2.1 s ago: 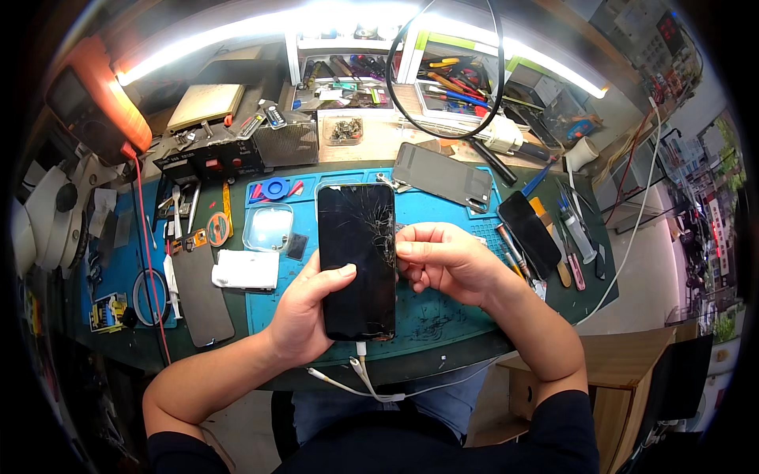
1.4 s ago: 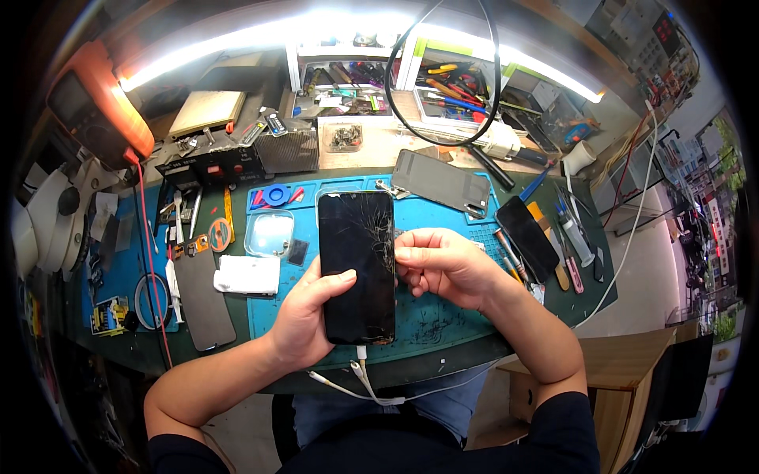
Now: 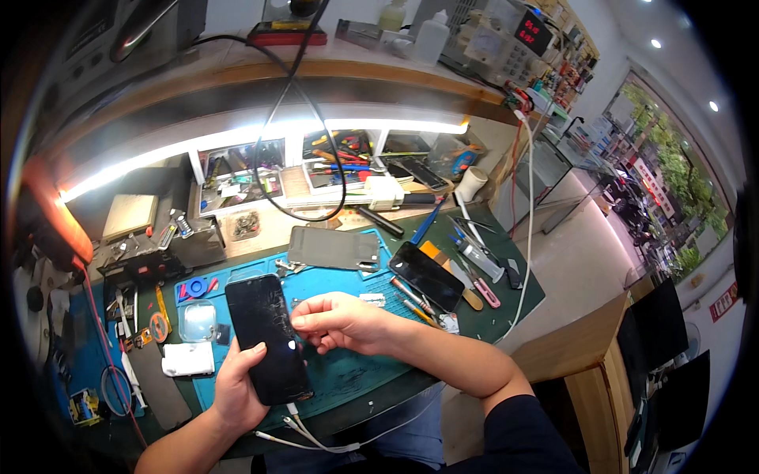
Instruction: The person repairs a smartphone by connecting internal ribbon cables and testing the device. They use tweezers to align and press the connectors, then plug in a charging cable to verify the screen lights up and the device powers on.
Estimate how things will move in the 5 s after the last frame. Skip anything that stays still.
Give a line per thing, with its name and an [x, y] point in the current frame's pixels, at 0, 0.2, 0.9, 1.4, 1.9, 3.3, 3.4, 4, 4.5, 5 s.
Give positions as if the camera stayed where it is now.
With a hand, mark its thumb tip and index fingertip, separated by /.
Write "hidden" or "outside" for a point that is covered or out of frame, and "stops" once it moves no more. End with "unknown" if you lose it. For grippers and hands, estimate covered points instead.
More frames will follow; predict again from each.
smartphone with cracked screen: [268, 339] [271, 339] [283, 323] [294, 340] [285, 333] [268, 333] [267, 333] [259, 328] [255, 326] [251, 325]
left hand: [264, 345]/[272, 318] [264, 346]/[273, 319] [252, 344]/[272, 304] [276, 346]/[280, 337] [266, 332]/[267, 323] [246, 318]/[250, 313] [243, 316]/[247, 313] [243, 323]/[238, 313] [240, 323]/[236, 310] [234, 321]/[233, 310]
right hand: [296, 320]/[295, 325] [299, 319]/[296, 324] [302, 320]/[281, 329] [294, 344]/[272, 367] [298, 324]/[271, 348] [302, 330]/[278, 325] [301, 345]/[276, 322] [300, 361]/[280, 330] [301, 362]/[277, 326] [302, 356]/[275, 326]

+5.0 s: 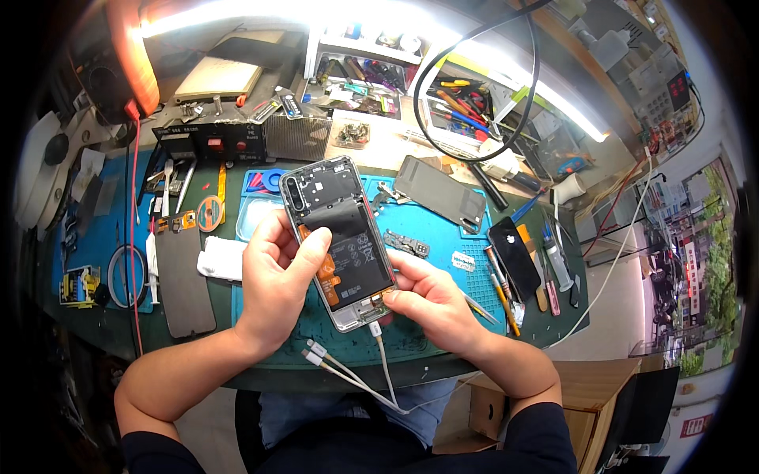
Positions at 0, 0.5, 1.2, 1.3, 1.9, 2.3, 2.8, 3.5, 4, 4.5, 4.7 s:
smartphone with cracked screen: [339, 243] [336, 243] [347, 254] [344, 254] [318, 230] [342, 259] [369, 232] [370, 228] [370, 231] [371, 235] [370, 237]
left hand: [324, 232]/[323, 219] [318, 234]/[319, 219] [338, 261]/[337, 219] [350, 270]/[357, 238] [312, 226]/[341, 197] [340, 252]/[380, 242] [353, 259]/[369, 242] [349, 261]/[357, 249] [340, 255]/[348, 262] [338, 253]/[353, 260] [336, 249]/[351, 259]
right hand: [387, 296]/[362, 253] [378, 293]/[353, 249] [356, 331]/[369, 258] [344, 351]/[359, 279] [394, 262]/[370, 264] [369, 277]/[344, 270] [393, 254]/[376, 249] [407, 257]/[383, 241] [405, 257]/[383, 251] [408, 253]/[383, 252] [409, 251]/[385, 255]

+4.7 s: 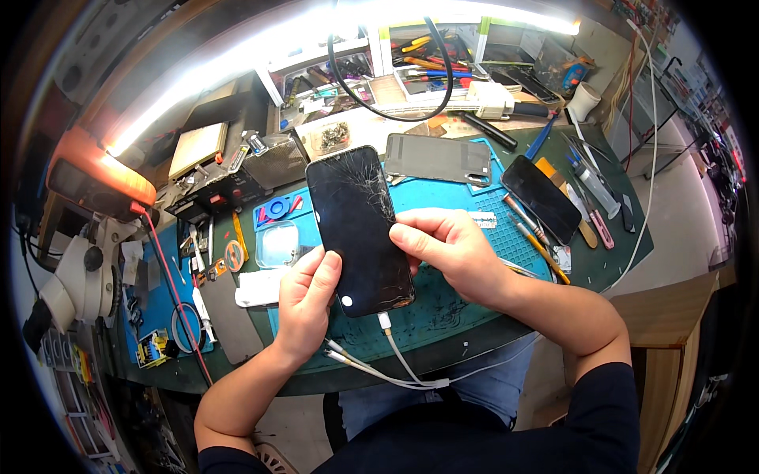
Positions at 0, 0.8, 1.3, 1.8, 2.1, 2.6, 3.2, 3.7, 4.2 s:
smartphone with cracked screen: [359, 232] [364, 241] [363, 239] [360, 241] [340, 272] [286, 245] [294, 243] stops
white multi-head charging cable: [435, 383] [435, 383] [435, 383] [435, 383] [435, 383] [446, 383] [469, 370] stops
left hand: [333, 254]/[354, 257] [333, 253]/[354, 255] [334, 250]/[355, 250] [325, 249]/[352, 240] [342, 260]/[379, 232] [285, 234]/[300, 195] [308, 238]/[314, 195] [305, 240]/[309, 196] [299, 241]/[297, 200]
right hand: [397, 234]/[379, 244] [394, 230]/[381, 248] [393, 231]/[381, 247] [389, 241]/[380, 255] [382, 277]/[364, 278] [375, 299]/[367, 301] [385, 274]/[379, 278] [381, 273]/[375, 276] [371, 273]/[374, 263]

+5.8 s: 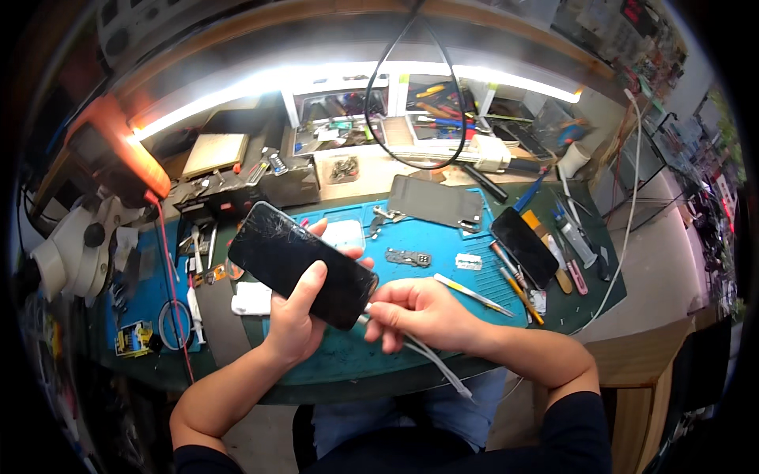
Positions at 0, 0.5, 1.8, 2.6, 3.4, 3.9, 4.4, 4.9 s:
smartphone with cracked screen: [302, 264] [318, 278] [353, 274] [355, 274] [356, 275] [359, 276] [358, 281] [358, 283]
white multi-head charging cable: [461, 389] [425, 423] stops
left hand: [319, 265]/[321, 225] [316, 268]/[347, 253] [319, 268]/[347, 265] [319, 268]/[346, 264] [321, 268]/[348, 263] [324, 271]/[355, 269] [320, 282]/[353, 277] [318, 280]/[355, 277]
right hand: [372, 309]/[365, 321] [384, 270]/[362, 290] [382, 266]/[372, 294] [383, 266]/[369, 295] [383, 268]/[375, 294] [389, 270]/[377, 294] [395, 281]/[392, 308] [394, 281]/[392, 309]

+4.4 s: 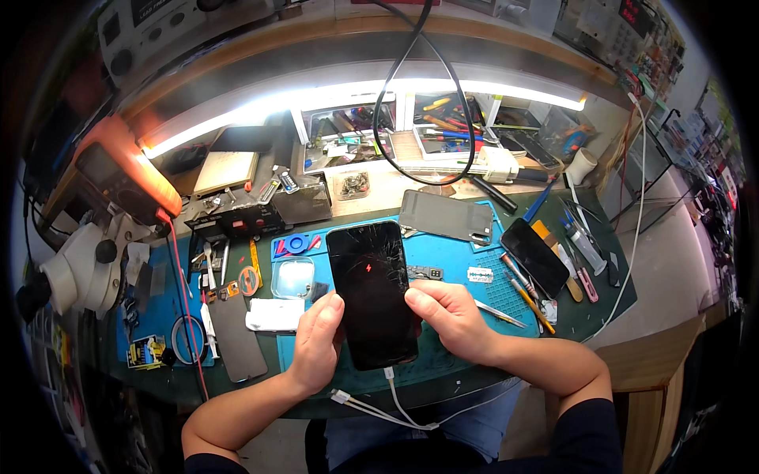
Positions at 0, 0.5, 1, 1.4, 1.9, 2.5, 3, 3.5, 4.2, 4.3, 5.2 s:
smartphone with cracked screen: [372, 296] [372, 298] [375, 299] [407, 291] [430, 263] [402, 327] [394, 339] [399, 339] [397, 337] [397, 337] [374, 301]
left hand: [335, 297]/[368, 292] [333, 296]/[369, 292] [335, 294]/[368, 295] [277, 260]/[286, 232] [342, 277]/[343, 249] [325, 264]/[329, 242] [310, 255]/[315, 235] [303, 255]/[307, 236] [353, 311]/[338, 266] [350, 316]/[335, 269] [323, 287]/[324, 256]
right hand: [409, 296]/[406, 322] [408, 295]/[407, 322] [399, 300]/[398, 318] [430, 272]/[413, 282] [435, 264]/[421, 282] [429, 312]/[402, 312] [412, 344]/[404, 336] [415, 344]/[447, 338] [430, 284]/[421, 265] [433, 307]/[424, 275] [376, 293]/[378, 245]

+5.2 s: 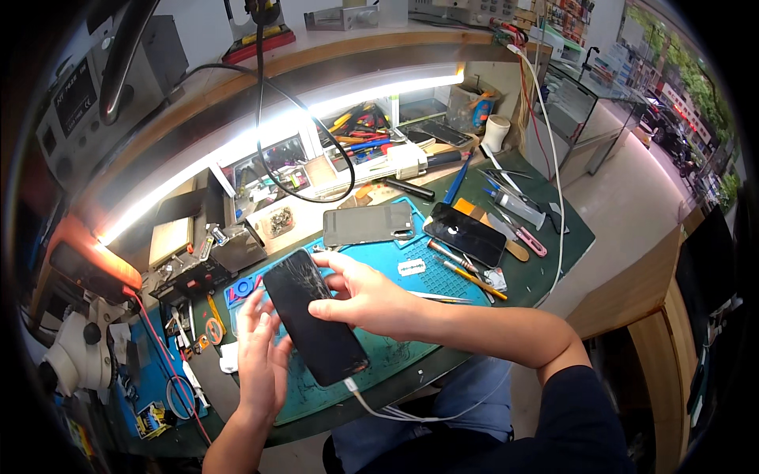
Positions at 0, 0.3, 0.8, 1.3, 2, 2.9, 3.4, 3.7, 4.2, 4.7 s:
left hand: [269, 317]/[267, 290] [301, 328]/[307, 304] [301, 328]/[308, 307] [299, 332]/[300, 306] [300, 328]/[305, 305] [294, 326]/[304, 307] [287, 325]/[302, 309] [287, 326]/[303, 311] [288, 325]/[304, 310] [288, 326]/[299, 324]
right hand: [313, 310]/[309, 268] [312, 295]/[306, 262] [329, 289]/[313, 264] [329, 282]/[303, 271] [335, 281]/[311, 270] [326, 295]/[319, 294] [328, 313]/[319, 297] stops

